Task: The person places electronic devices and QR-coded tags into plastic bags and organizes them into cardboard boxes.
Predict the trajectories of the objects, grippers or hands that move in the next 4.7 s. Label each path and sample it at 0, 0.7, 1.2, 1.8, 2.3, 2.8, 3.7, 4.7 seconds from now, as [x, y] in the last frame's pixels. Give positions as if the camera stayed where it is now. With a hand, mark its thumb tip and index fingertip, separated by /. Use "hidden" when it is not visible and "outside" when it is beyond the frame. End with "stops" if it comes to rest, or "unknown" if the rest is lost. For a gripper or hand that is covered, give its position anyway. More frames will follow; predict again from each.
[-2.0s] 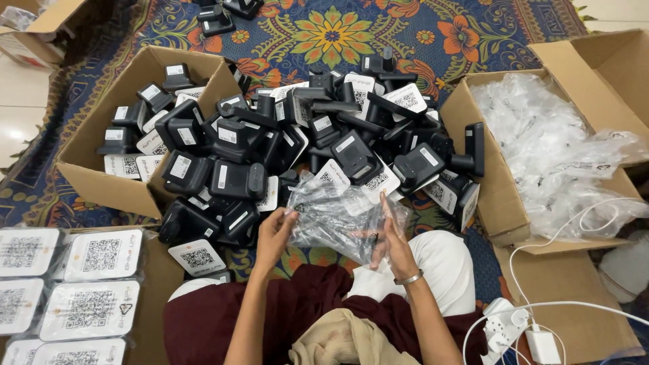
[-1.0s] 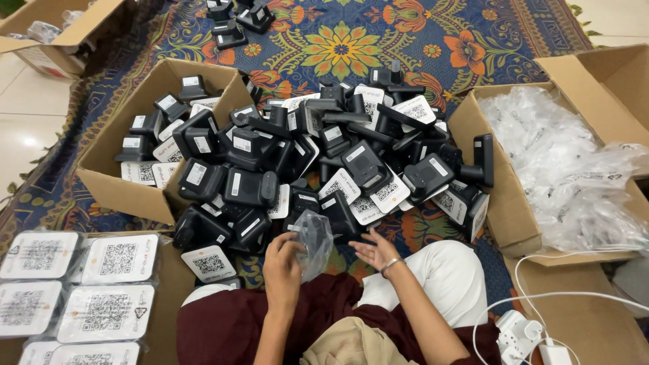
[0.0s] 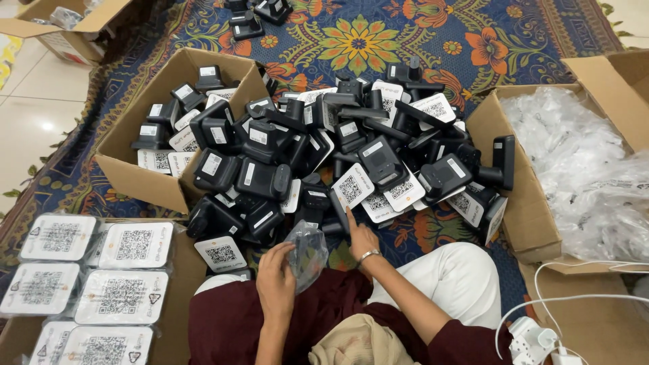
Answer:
clear plastic bag: [306, 253] [305, 258] [324, 237] [309, 240] [348, 242] stops
black device with white QR face: [338, 215] [337, 230] [346, 258] [370, 237] [373, 251] [363, 254] [340, 250] [341, 266]
left hand: [286, 261]/[291, 246] [289, 256]/[292, 243] [307, 247]/[309, 233] [290, 248]/[292, 232] [335, 232]/[344, 214] [328, 242]/[338, 213] [368, 280]/[377, 233] [312, 221]/[312, 208]
right hand: [354, 244]/[350, 205] [346, 216]/[341, 211] [353, 268]/[357, 254] [398, 240]/[379, 242] [408, 239]/[384, 233] [391, 246]/[375, 252] [347, 250]/[363, 253] [394, 233]/[401, 226]

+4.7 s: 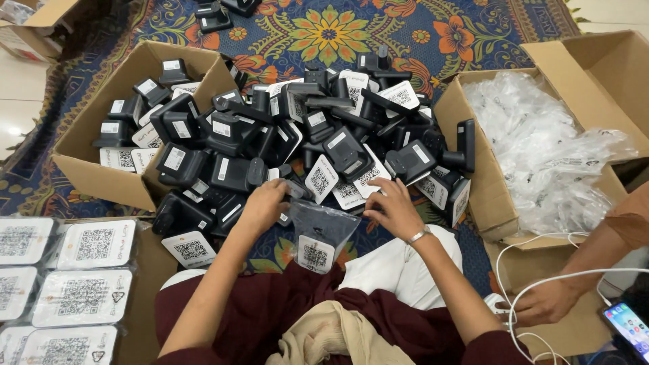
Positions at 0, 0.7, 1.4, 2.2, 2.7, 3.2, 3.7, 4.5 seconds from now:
clear plastic bag: [320, 233] [319, 244] [323, 256] [303, 229] [187, 246] outside outside hidden
black device with white QR face: [316, 252] [316, 255] [323, 258] [304, 230] [190, 246] outside outside hidden
left hand: [287, 210]/[286, 197] [323, 220]/[318, 215] [330, 254]/[328, 236] [290, 251]/[289, 243] [195, 275]/[191, 262] outside outside [354, 200]/[346, 177]
right hand: [367, 219]/[373, 211] [334, 236]/[334, 230] [333, 235]/[334, 234] [310, 248]/[320, 222] [211, 254]/[211, 218] [38, 347]/outside [93, 325]/[49, 311] [358, 186]/[361, 166]

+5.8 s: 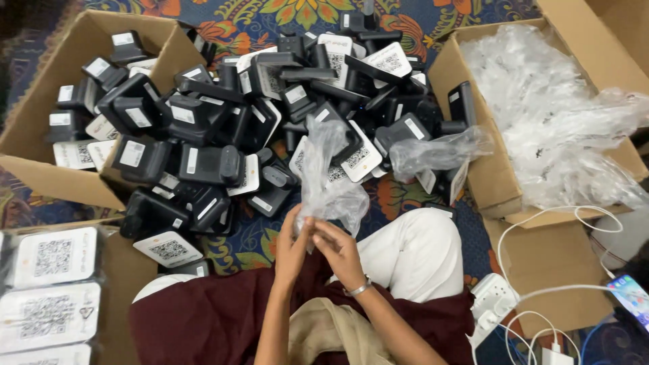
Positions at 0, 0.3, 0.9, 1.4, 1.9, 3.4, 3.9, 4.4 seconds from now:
crumpled clear plastic bag: [329, 180] [279, 230] [250, 250] [216, 261] stops
clear plastic bag: [438, 152] [438, 152] [383, 191] [314, 229] [312, 243] [299, 237] [307, 237] [306, 238]
left hand: [310, 219]/[308, 207] [255, 248]/[265, 244] [306, 247]/[295, 229] [283, 239]/[288, 235] [269, 236]/[275, 233] [253, 220]/[258, 229] [254, 219]/[252, 239] [261, 218]/[254, 222]
right hand: [318, 235]/[311, 219] [345, 234]/[341, 227] [378, 192]/[391, 169] [344, 236]/[343, 214] [362, 229]/[369, 215] [350, 249]/[356, 209] [354, 247]/[347, 215] [373, 233]/[365, 208]

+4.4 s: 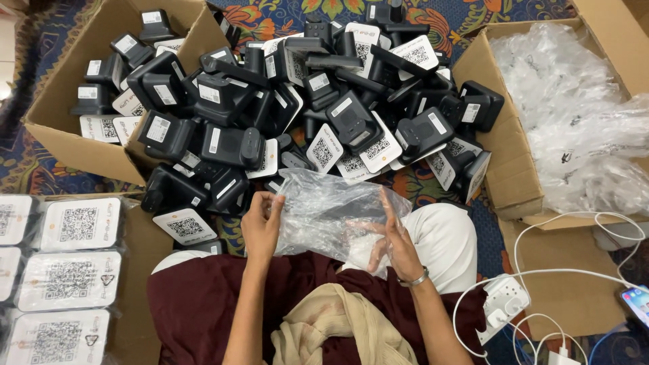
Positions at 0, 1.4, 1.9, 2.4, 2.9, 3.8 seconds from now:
clear plastic bag: [333, 213] [314, 221] [310, 217] [305, 220] [307, 223] [290, 209]
black device with label: [353, 120] [350, 120] [343, 193] [320, 221] stops
left hand: [282, 197]/[274, 201] [291, 235]/[307, 227] [289, 216]/[294, 195] [284, 217]/[288, 196] [285, 217]/[288, 198] [268, 206]/[269, 190]
right hand: [393, 218]/[384, 193] [360, 146]/[357, 119] [320, 212]/[341, 199] [318, 234]/[313, 206] [330, 245]/[322, 209] [316, 235]/[318, 210]

